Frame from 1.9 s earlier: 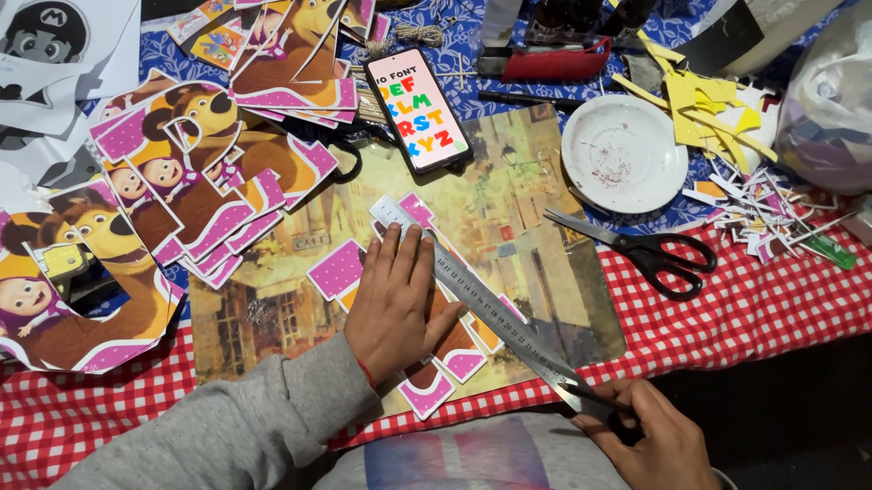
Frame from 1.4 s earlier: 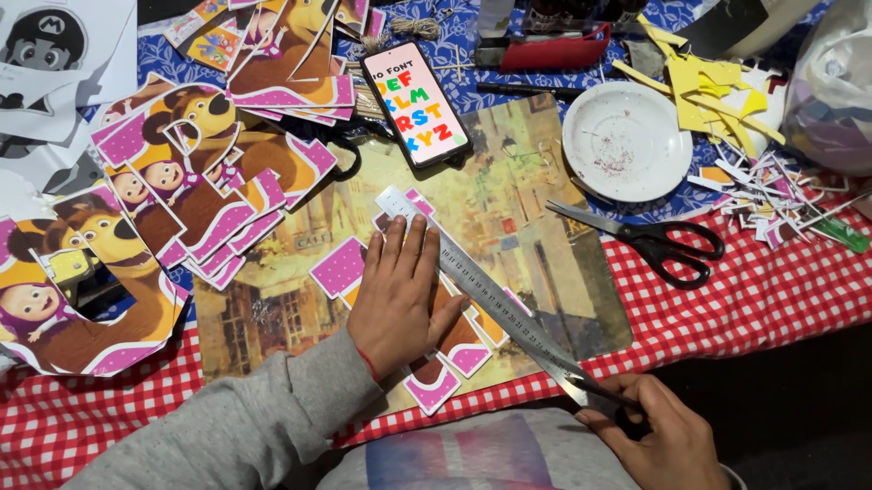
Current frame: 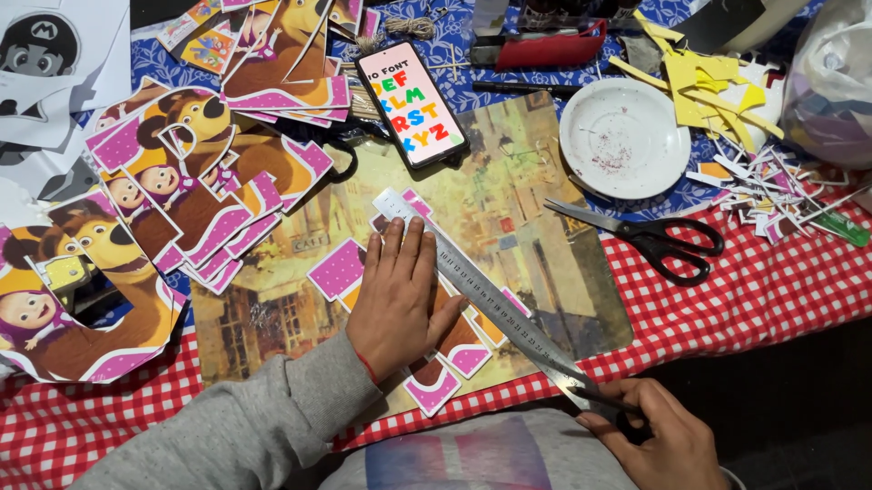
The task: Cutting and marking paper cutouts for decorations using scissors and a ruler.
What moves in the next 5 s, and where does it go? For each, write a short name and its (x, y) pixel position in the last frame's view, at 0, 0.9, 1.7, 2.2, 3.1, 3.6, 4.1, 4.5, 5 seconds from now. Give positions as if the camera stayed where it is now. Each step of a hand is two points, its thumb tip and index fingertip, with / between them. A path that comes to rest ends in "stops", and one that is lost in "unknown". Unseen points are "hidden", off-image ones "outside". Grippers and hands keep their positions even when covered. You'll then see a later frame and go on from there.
black pencil: (610, 402) (608, 400) (608, 404) (607, 402) (649, 390) (619, 369) stops
right hand: (584, 421)/(610, 396) (584, 421)/(609, 396) (582, 420)/(610, 397) (583, 419)/(609, 396) (623, 415)/(628, 376) (597, 409)/(623, 374) (590, 403)/(614, 381) stops

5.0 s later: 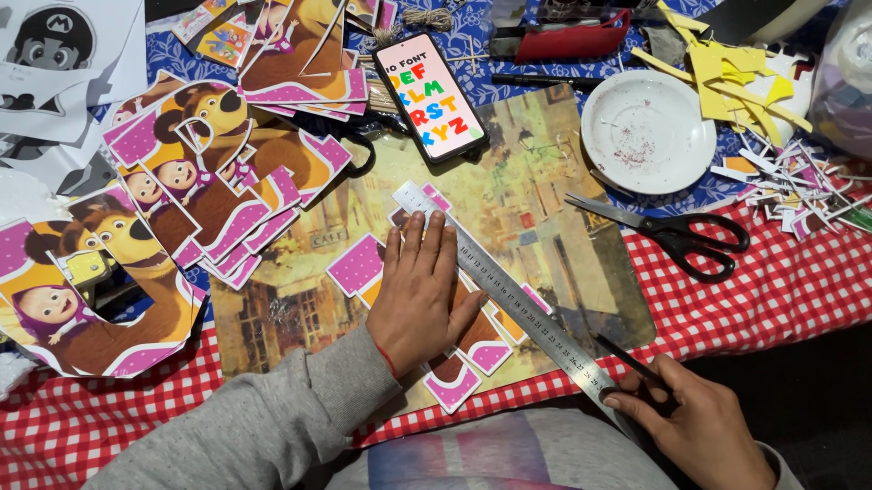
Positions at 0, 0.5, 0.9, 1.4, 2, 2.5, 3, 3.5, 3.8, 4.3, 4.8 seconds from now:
black pencil: (638, 366) (615, 253) (511, 205) (481, 202) (485, 215) (528, 247) (567, 289) (588, 311) (591, 313) (550, 235) (480, 205)
right hand: (609, 400)/(631, 373) (632, 280)/(630, 245) (511, 214)/(517, 200) (484, 209)/(479, 193) (489, 222)/(486, 206) (527, 245)/(527, 232) (567, 297)/(568, 285) (572, 327)/(588, 309) (573, 327)/(594, 311) (550, 255)/(538, 227) (481, 211)/(480, 196)

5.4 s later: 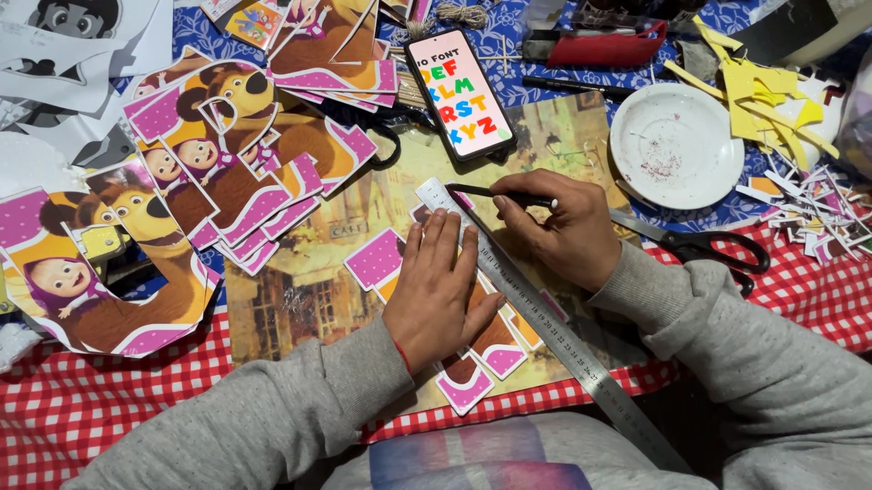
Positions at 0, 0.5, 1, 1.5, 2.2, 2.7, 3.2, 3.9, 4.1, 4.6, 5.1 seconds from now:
long steel ruler: (564, 339) (564, 337) (564, 339) (566, 342) (609, 343) (621, 312) (594, 344) (584, 389) (601, 366) (610, 381) (589, 373)
black pencil: (501, 195) (532, 224) (633, 271) (626, 339) (686, 343) (719, 334) (674, 358) (642, 368) (675, 367) (664, 358) (635, 344)
cartoon-printed letter M cutout: (454, 298) (453, 296) (454, 295) (456, 296) (460, 310) (465, 305) (473, 296) (472, 296) (474, 291) (471, 282) (471, 282)
left hand: (499, 296)/(468, 228) (498, 296)/(467, 226) (497, 295)/(468, 226) (497, 294)/(469, 227) (432, 280)/(422, 252) (444, 401)/(446, 340) (464, 405)/(460, 341) (444, 401)/(448, 353) (467, 410)/(459, 343) (469, 432)/(480, 384) (452, 406)/(463, 366)
right hand: (502, 203)/(498, 187) (527, 230)/(527, 218) (621, 274)/(618, 268) (596, 427)/(612, 368) (658, 404)/(659, 361) (680, 402)/(686, 365) (655, 413)/(654, 383) (619, 434)/(619, 404) (642, 422)/(647, 395) (655, 415)/(650, 384) (634, 404)/(625, 376)

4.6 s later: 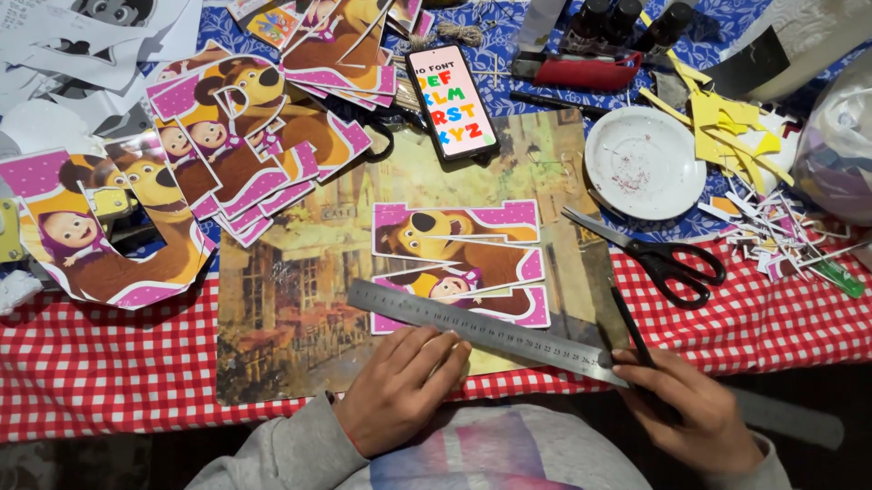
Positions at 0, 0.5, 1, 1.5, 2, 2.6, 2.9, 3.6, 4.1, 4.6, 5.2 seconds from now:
long steel ruler: (586, 361) (566, 348) (562, 345) (563, 329) (563, 335) (572, 338) (553, 327) stops
black pencil: (636, 340) (611, 328) (629, 326) (661, 315) (681, 321) (701, 314) (683, 303) (677, 311) (680, 311) (680, 301) (678, 300)
left hand: (451, 392)/(465, 345) (437, 369)/(450, 329) (422, 337)/(418, 284) (415, 317)/(411, 270) (356, 322)/(367, 281) (349, 341)/(356, 296) (353, 340)/(355, 297) (474, 371)/(495, 325) (467, 366)/(484, 325) stops
right hand: (625, 394)/(622, 363) (607, 384)/(600, 356) (622, 384)/(615, 350) (629, 362)/(636, 333) (681, 385)/(665, 337) (686, 379)/(684, 339) (668, 363)/(669, 324) (666, 350)/(656, 320) stops

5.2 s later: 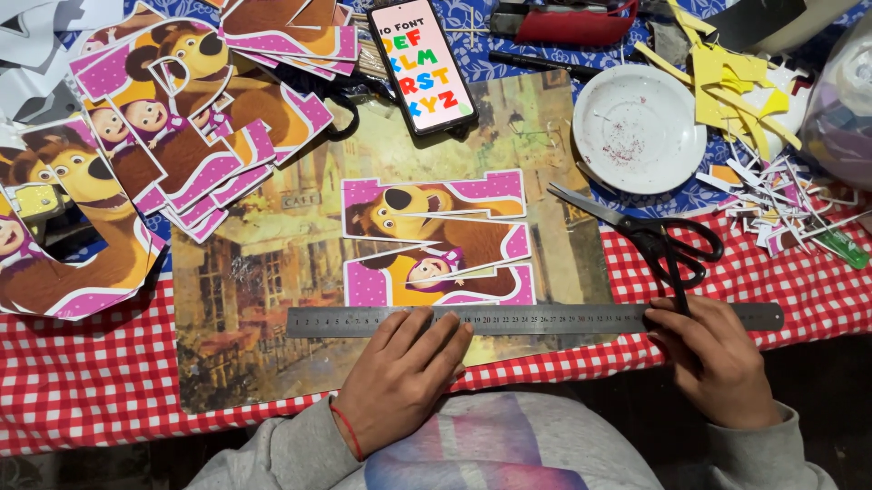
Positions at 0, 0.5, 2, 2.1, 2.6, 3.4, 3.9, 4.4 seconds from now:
black pencil: (677, 286) (676, 287) (676, 292) (677, 291) (676, 288) (677, 285) (635, 278) (509, 264)
left hand: (453, 369)/(466, 325) (465, 368)/(466, 312) (466, 369)/(464, 313) (466, 369)/(464, 313) (466, 369)/(464, 313) (460, 373)/(456, 337) (457, 371)/(452, 339) (450, 379)/(448, 338)
right hand: (657, 339)/(654, 307) (657, 340)/(655, 313) (657, 340)/(655, 316) (657, 340)/(656, 316) (658, 337)/(655, 314) (659, 335)/(655, 311) (622, 334)/(611, 291) (509, 315)/(494, 293)

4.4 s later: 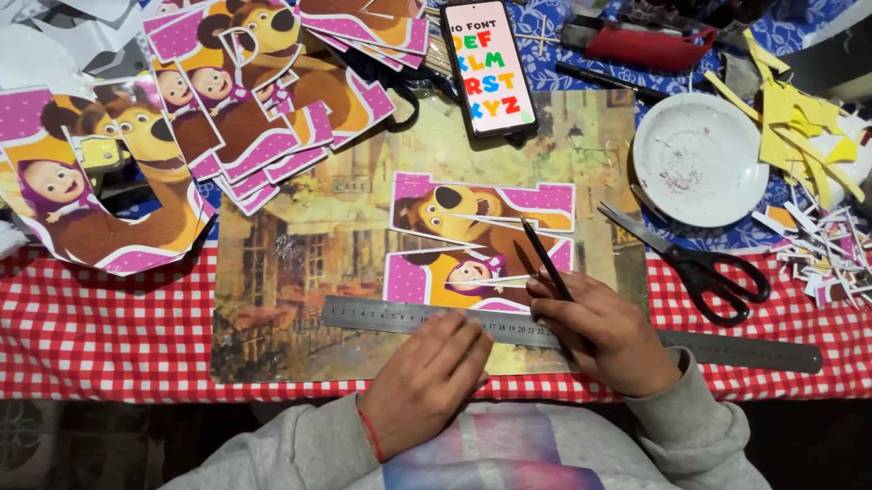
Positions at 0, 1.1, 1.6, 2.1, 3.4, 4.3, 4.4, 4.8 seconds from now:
black pencil: (553, 272) (554, 273) (554, 273) (605, 245) (655, 301) (735, 304) (736, 303) (722, 321)
right hand: (548, 323)/(536, 299) (548, 320)/(537, 299) (548, 320)/(536, 299) (581, 299)/(569, 279) (622, 359)/(629, 326) (688, 355)/(693, 330) (687, 355)/(694, 330) (759, 376)/(728, 319)

